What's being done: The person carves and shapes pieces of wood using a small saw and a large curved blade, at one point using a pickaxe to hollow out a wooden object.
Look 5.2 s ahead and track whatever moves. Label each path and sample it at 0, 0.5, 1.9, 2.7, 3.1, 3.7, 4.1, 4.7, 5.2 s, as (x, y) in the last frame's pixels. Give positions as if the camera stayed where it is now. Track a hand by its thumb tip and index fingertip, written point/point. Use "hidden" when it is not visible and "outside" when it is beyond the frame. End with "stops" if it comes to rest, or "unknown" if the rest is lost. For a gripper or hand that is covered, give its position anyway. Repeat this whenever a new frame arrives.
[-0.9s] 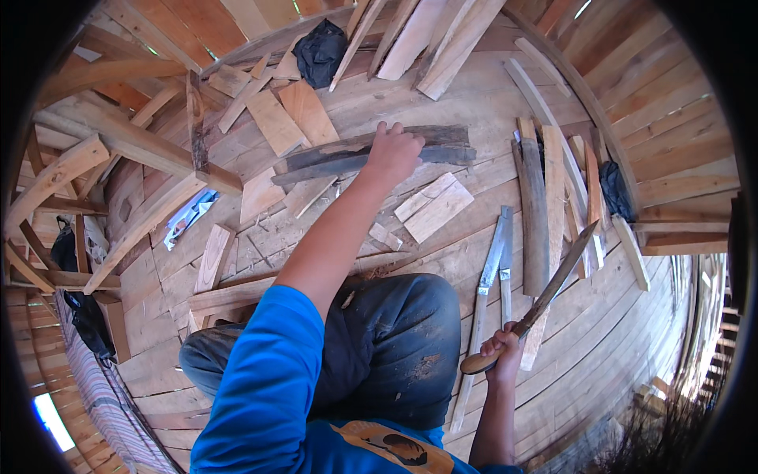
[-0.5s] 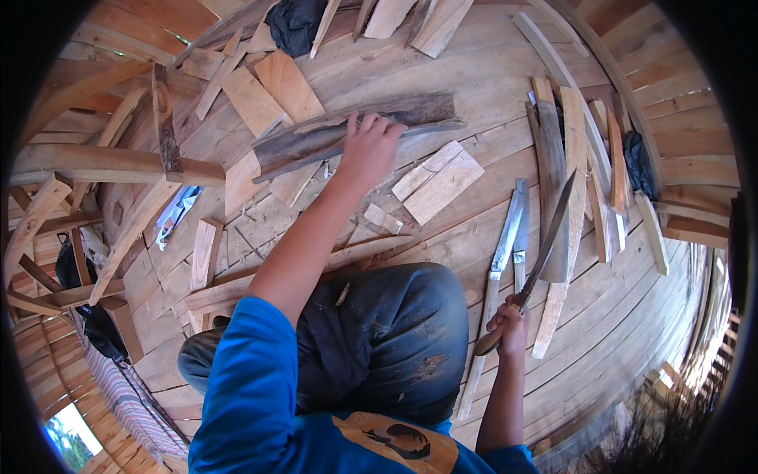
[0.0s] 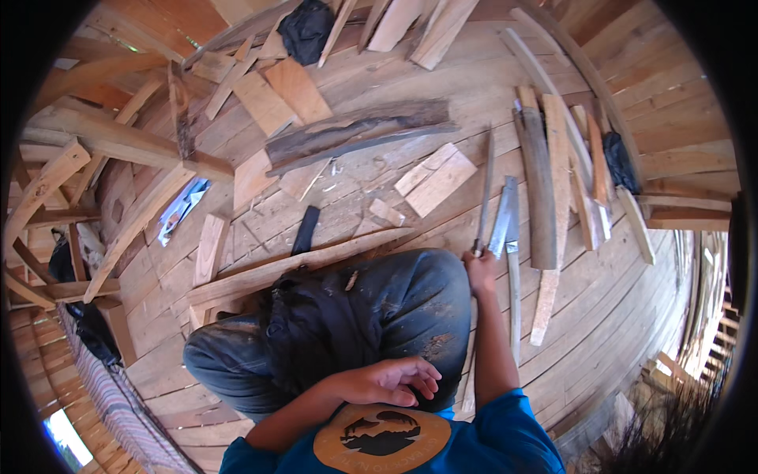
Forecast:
machete with wooden handle: (484, 207) (479, 192) stops
long narrow wooden plank: (298, 265) (298, 265) (286, 268) (278, 260) (273, 262) (285, 255) stops
small rectangular wooden board: (303, 179) (303, 179) (303, 179) (303, 179) (303, 179) (303, 179) (303, 179) (302, 179) (275, 171)
left hand: (410, 396)/(429, 366) (420, 400)/(432, 381) (264, 278)/(262, 257) (254, 269)/(256, 263) (256, 270)/(257, 264) (287, 226)/(273, 216) (303, 206)/(283, 186) (297, 199)/(286, 187) (256, 180)/(253, 184)
right hand: (466, 255)/(471, 255) (454, 250)/(470, 244) (461, 266)/(466, 251) (489, 290)/(511, 265) (464, 293)/(486, 263) (432, 286)/(459, 253) stops

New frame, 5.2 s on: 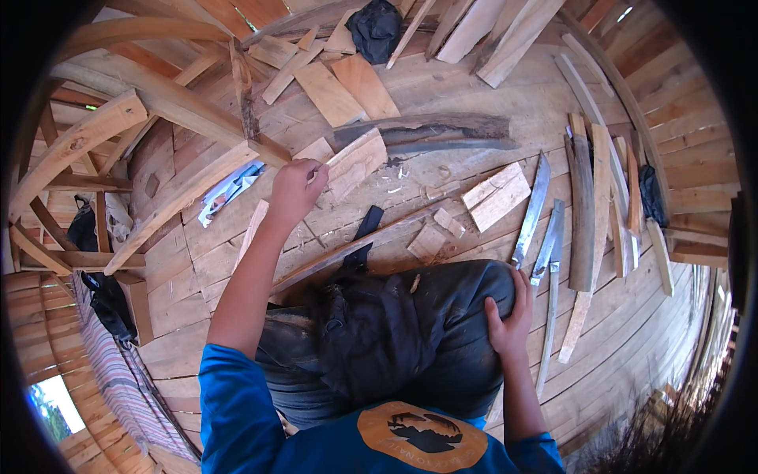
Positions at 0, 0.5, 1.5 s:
small rectangular wooden board: (353, 165) (405, 312) (334, 359)
left hand: (326, 171)/(320, 174) (349, 292)/(350, 292) (323, 361)/(319, 349)
right hand: (489, 299)/(517, 269) (471, 305)/(479, 273) (532, 310)/(526, 307)

